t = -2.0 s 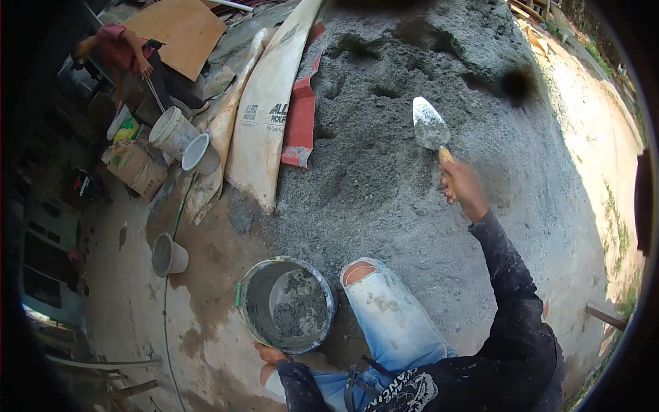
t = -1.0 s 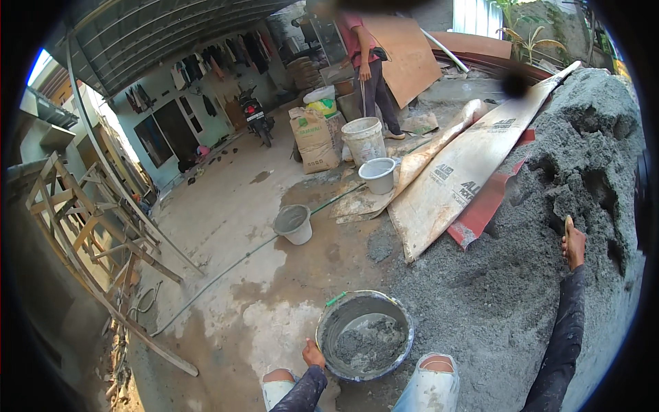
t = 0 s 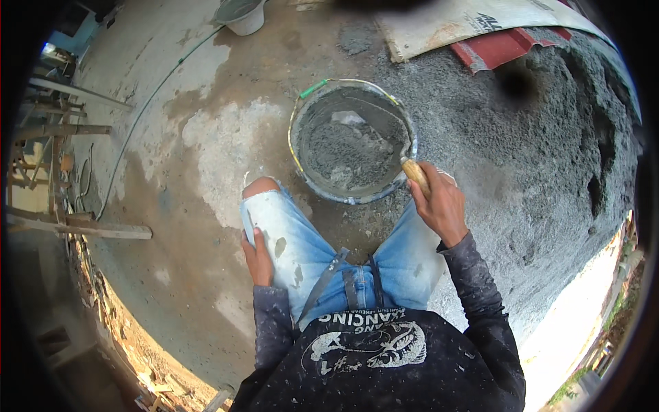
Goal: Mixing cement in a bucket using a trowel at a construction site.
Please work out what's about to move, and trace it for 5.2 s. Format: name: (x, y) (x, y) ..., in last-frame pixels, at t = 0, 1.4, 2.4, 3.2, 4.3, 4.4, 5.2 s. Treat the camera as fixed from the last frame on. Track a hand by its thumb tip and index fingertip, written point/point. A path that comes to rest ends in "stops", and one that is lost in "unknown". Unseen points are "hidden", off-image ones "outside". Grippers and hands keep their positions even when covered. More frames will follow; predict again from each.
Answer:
metal trowel with wooden handle: (396, 149) (538, 103) (339, 121) (348, 142) (339, 111) (340, 112) (369, 139)
left hand: (252, 228)/(240, 228) (255, 245)/(255, 238) (280, 141)/(294, 146) (277, 145)/(295, 143) (282, 149)/(303, 143) (282, 149)/(304, 143) (277, 146)/(299, 145)
right hand: (412, 178)/(420, 160) (549, 124)/(539, 124) (348, 92)/(354, 99) (350, 117)/(354, 124) (332, 99)/(336, 107) (332, 92)/(336, 100) (379, 113)/(384, 126)

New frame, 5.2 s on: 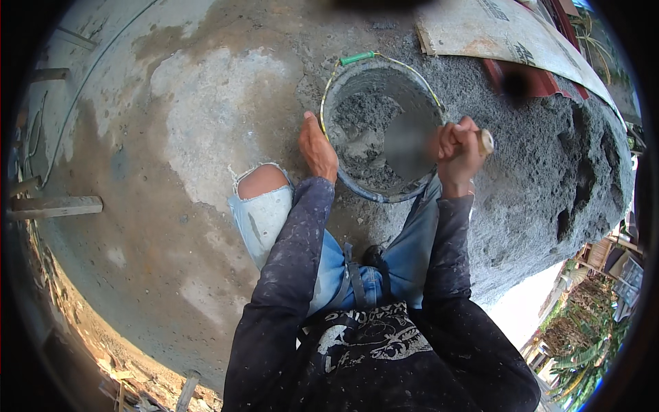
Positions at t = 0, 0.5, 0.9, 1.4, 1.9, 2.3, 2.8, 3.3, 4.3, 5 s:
metal trowel with wooden handle: (438, 145) (416, 104) (397, 138) (407, 101) (403, 134) (393, 94) (378, 97) (414, 140) (433, 148) (421, 138)
right hand: (457, 125)/(457, 139) (433, 73)/(429, 77) (423, 117)/(427, 127) (410, 62)/(408, 72) (424, 127)/(425, 136) (387, 70)/(388, 80) (371, 73)/(378, 81) (427, 111)/(425, 119) (443, 125)/(442, 134) (432, 109)/(429, 123)

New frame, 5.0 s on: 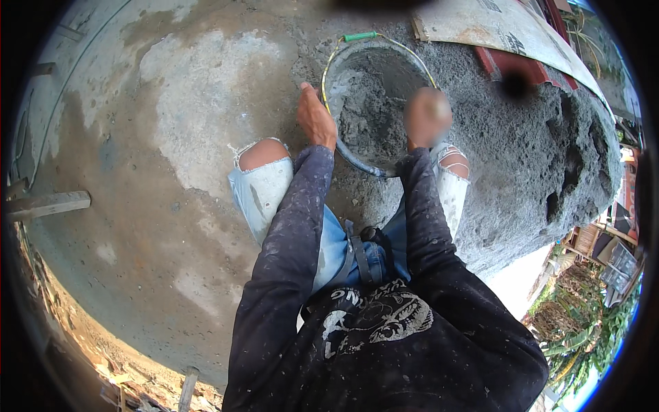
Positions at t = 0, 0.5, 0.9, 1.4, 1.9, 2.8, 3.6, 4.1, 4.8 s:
metal trowel with wooden handle: (417, 117) (397, 78) (406, 94) (427, 134) (411, 87) (394, 95) (371, 97) (396, 75) (415, 113)
left hand: (304, 85)/(321, 89) (308, 81)/(333, 84) (303, 82)/(331, 90) (298, 85)/(325, 90) (298, 82)/(328, 92) (305, 82)/(318, 88) stops
right hand: (428, 90)/(425, 103) (393, 53)/(396, 61) (407, 66)/(409, 75) (438, 111)/(440, 122) (431, 58)/(429, 62) (391, 71)/(391, 80) (361, 77)/(367, 84) (388, 52)/(391, 59) (421, 88)/(425, 97)

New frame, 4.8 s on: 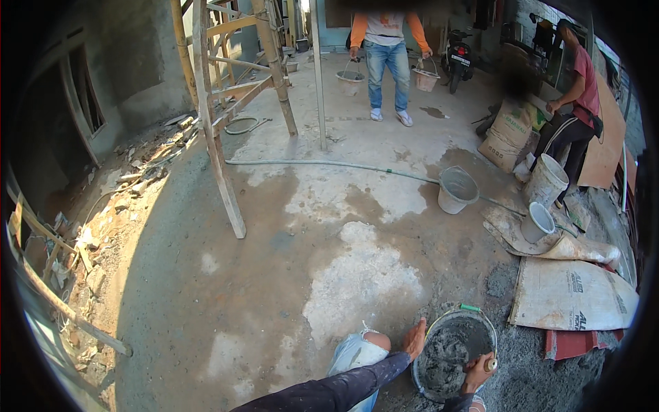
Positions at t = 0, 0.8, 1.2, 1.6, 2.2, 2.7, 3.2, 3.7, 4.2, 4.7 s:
metal trowel with wooden handle: (472, 368) (484, 339) (470, 366) (469, 333) (456, 336) (473, 350) (467, 347) (483, 378) (494, 345) (458, 351)
right hand: (485, 352)/(484, 358) (497, 319)/(493, 323) (479, 351)/(479, 357) (471, 318)/(470, 323) (460, 320)/(461, 322) (479, 335)/(478, 339) (475, 329)/(472, 335) (504, 359)/(495, 369) (511, 319)/(505, 323) (468, 333)/(468, 341)

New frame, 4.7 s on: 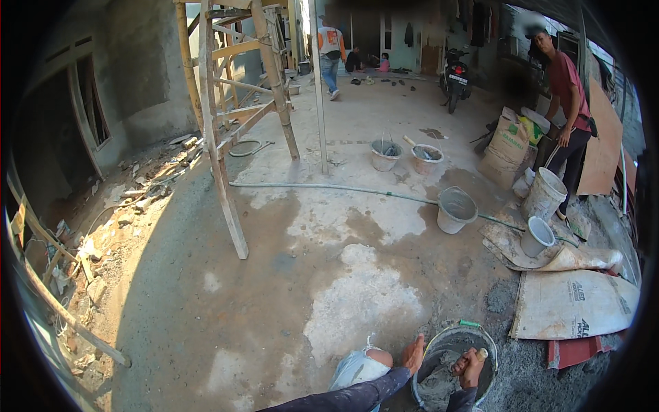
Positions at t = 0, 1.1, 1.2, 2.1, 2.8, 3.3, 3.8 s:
metal trowel with wooden handle: (460, 365) (470, 374) (472, 374) (470, 366) (478, 351) (460, 339) (486, 380)
right hand: (470, 346)/(470, 354) (489, 352)/(484, 360) (487, 352)/(484, 360) (479, 351)/(475, 358) (486, 333)/(483, 338) (462, 325)/(462, 329) (507, 358)/(503, 368)

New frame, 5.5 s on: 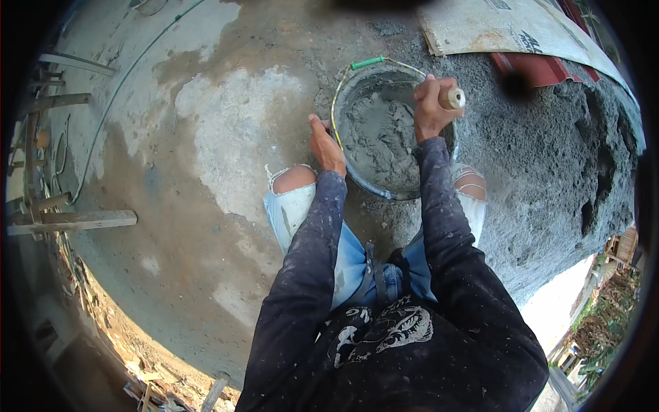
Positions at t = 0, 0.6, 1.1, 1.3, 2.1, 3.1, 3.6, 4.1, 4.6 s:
metal trowel with wooden handle: (426, 105) (411, 117) (427, 100) (421, 105) (406, 111) (438, 136) (414, 109) (442, 128) (445, 116)
left hand: (311, 113)/(340, 122) (312, 110)/(341, 117) (313, 111)/(345, 120) (316, 111)/(346, 118) (320, 111)/(352, 118) (314, 112)/(345, 119) (317, 110)/(348, 114) (314, 110)/(345, 119) (311, 113)/(341, 119)
right hand: (424, 73)/(423, 86) (405, 88)/(408, 97) (420, 64)/(421, 74) (425, 81)/(425, 87) (401, 89)/(406, 97) (446, 103)/(448, 111) (411, 75)/(413, 85) (458, 97)/(461, 104) (449, 78)/(450, 84)

